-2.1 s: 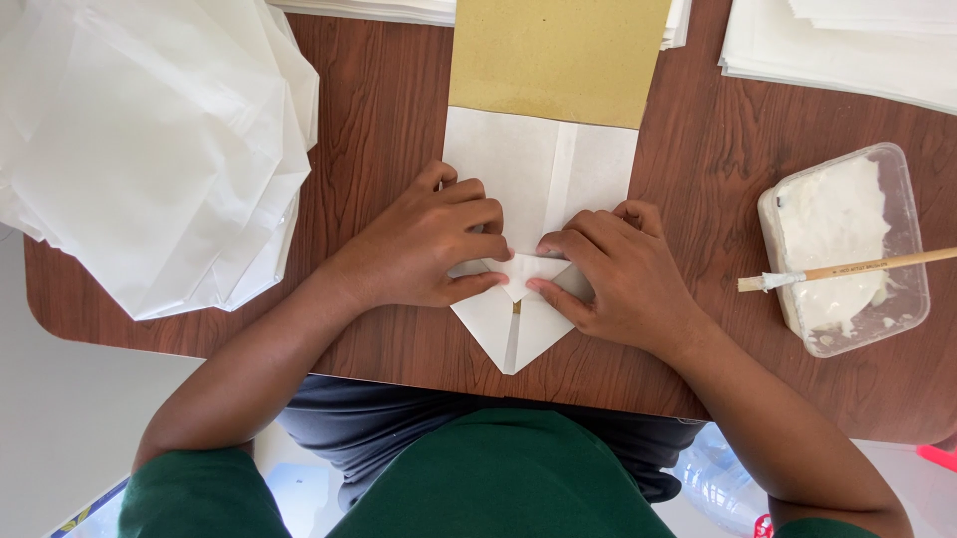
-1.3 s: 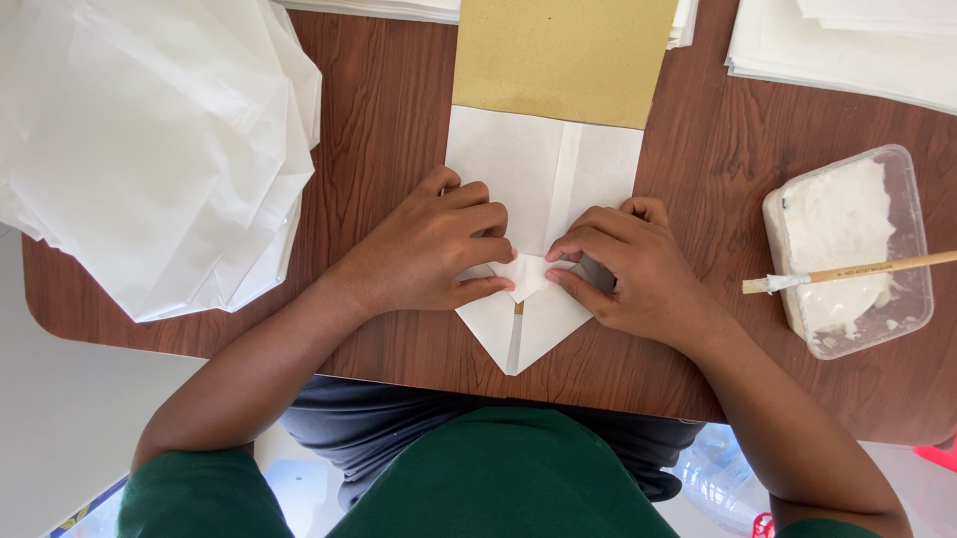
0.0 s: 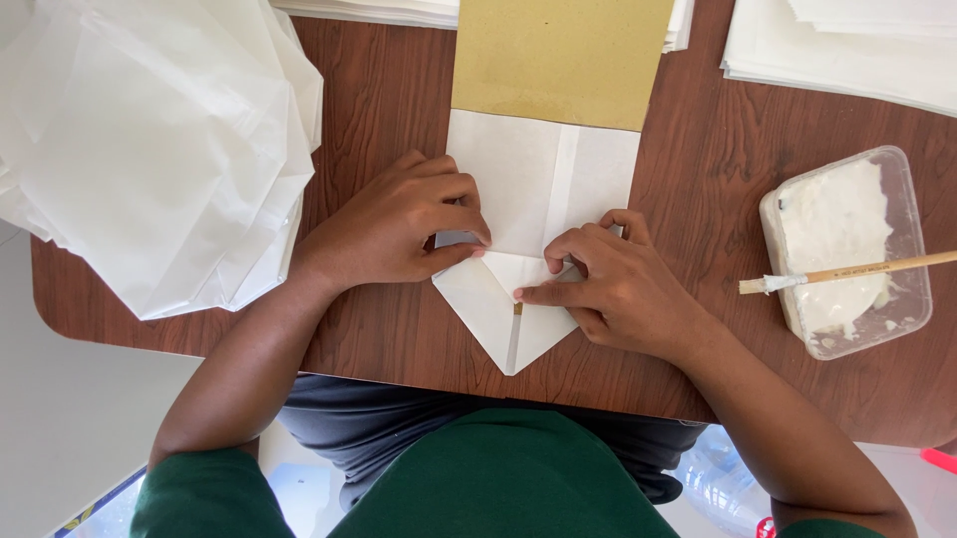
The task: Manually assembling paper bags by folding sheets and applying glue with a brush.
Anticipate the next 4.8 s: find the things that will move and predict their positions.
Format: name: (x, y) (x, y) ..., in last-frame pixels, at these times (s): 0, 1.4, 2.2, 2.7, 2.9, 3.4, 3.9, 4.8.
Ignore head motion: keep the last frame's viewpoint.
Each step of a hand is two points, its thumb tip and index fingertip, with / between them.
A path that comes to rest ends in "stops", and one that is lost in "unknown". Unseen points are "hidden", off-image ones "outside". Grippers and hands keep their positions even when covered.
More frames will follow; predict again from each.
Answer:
left hand: (477, 253)/(482, 244) (488, 241)/(501, 227) (487, 242)/(507, 228) (486, 243)/(513, 222) (486, 244)/(513, 221) (484, 243)/(511, 217) (484, 247)/(517, 221) (502, 256)/(515, 234)
right hand: (551, 287)/(530, 296) (570, 247)/(558, 227) (557, 256)/(555, 247) (557, 257)/(548, 238) (557, 257)/(546, 234) (559, 255)/(548, 213) (556, 257)/(547, 230) (518, 372)/(534, 375)

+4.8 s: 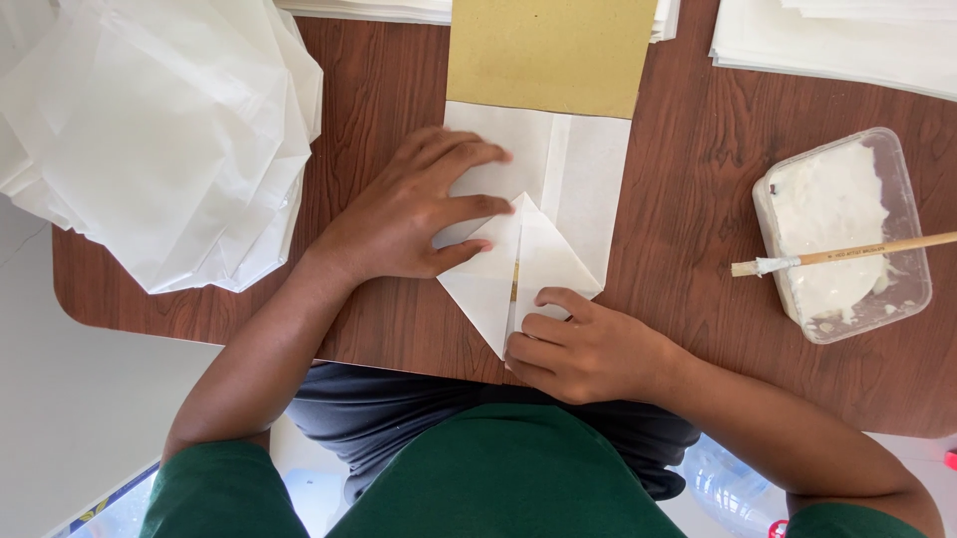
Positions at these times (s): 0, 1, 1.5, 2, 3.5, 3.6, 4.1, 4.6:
left hand: (493, 239)/(506, 217) (466, 311)/(471, 313) (471, 303)/(471, 312) (491, 317)/(486, 318) (500, 279)/(496, 283) (499, 278)/(496, 282) (498, 276)/(502, 275) (490, 283)/(510, 283)
right hand: (510, 351)/(525, 355) (547, 323)/(554, 304) (553, 316)/(558, 319) (545, 326)/(531, 315) (533, 287)/(542, 295) (531, 285)/(542, 295) (525, 282)/(546, 290) (531, 285)/(555, 283)

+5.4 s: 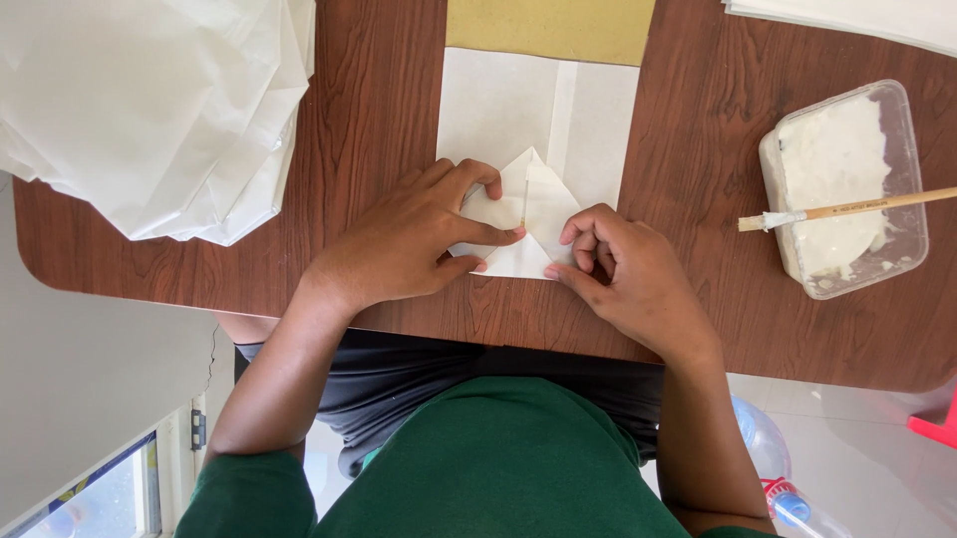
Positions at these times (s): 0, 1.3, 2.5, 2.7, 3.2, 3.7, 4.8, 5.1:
wooden glue brush: (914, 199) (914, 199) (914, 199) (914, 199) (914, 199) (914, 199) outside outside
left hand: (476, 266)/(505, 247) (469, 273)/(504, 248) (480, 261)/(503, 232) (486, 289)/(501, 229) (494, 274)/(502, 229) (545, 201)/(551, 163) (774, 233)/outside (766, 230)/outside
right hand: (556, 275)/(566, 249) (546, 260)/(564, 236) (500, 341)/(516, 310) (502, 362)/(511, 321) (519, 370)/(524, 320) (729, 312)/(739, 281) outside outside

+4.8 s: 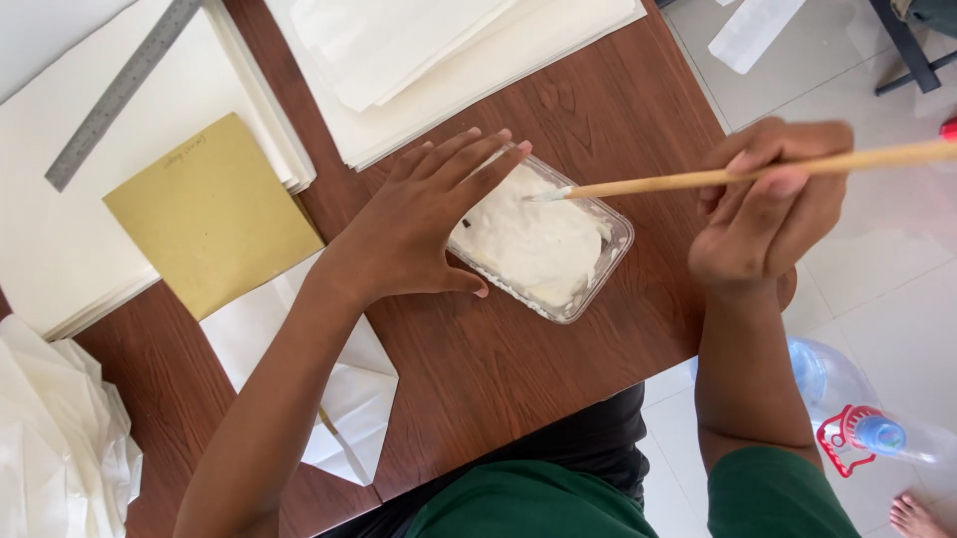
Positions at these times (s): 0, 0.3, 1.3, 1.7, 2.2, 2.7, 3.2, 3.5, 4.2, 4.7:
wooden glue brush: (763, 173) (774, 241) (742, 148) (606, 197) (296, 420) (339, 464) (339, 455) (341, 458) (332, 456) (350, 431)
left hand: (483, 303)/(521, 151) (482, 300)/(534, 142) (263, 335)/(258, 315) (273, 368)/(269, 364) (281, 353)/(267, 359) (273, 360)/(260, 367) stops
right hand: (786, 170)/(743, 163) (758, 244)/(724, 238) (792, 140)/(789, 158) (661, 190)/(673, 205) (338, 381)/(284, 440) (322, 508)/(369, 453) (331, 493)/(365, 445) (325, 498)/(369, 449) (318, 499)/(363, 447) (339, 471)/(385, 419)

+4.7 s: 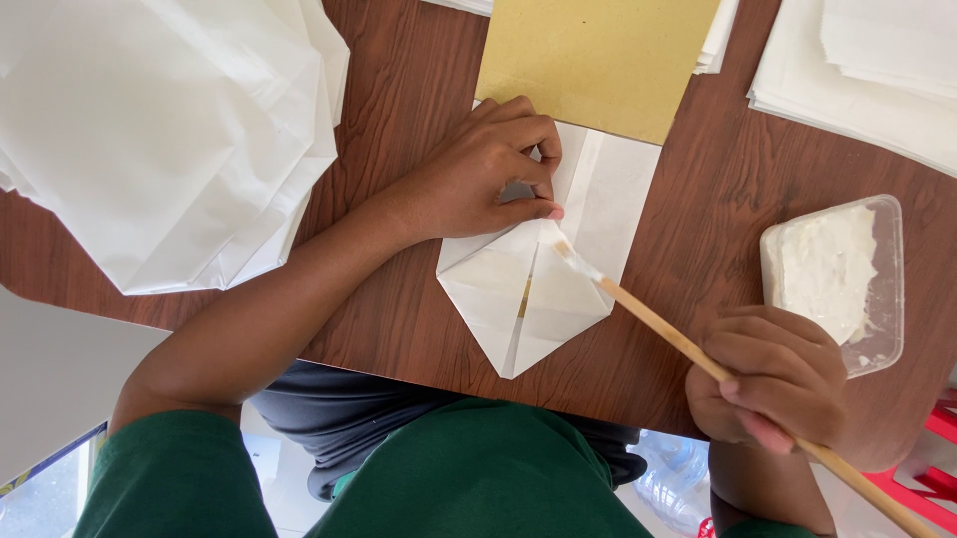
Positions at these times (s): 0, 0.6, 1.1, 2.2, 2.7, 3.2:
wooden glue brush: (748, 395) (786, 298) (785, 336) (727, 348) (733, 382) (724, 398)
right hand: (773, 441)/(732, 391) (829, 315)/(798, 292) (846, 368)/(806, 334) (730, 359)/(704, 324) (725, 395)/(706, 357) (748, 444)/(715, 393)

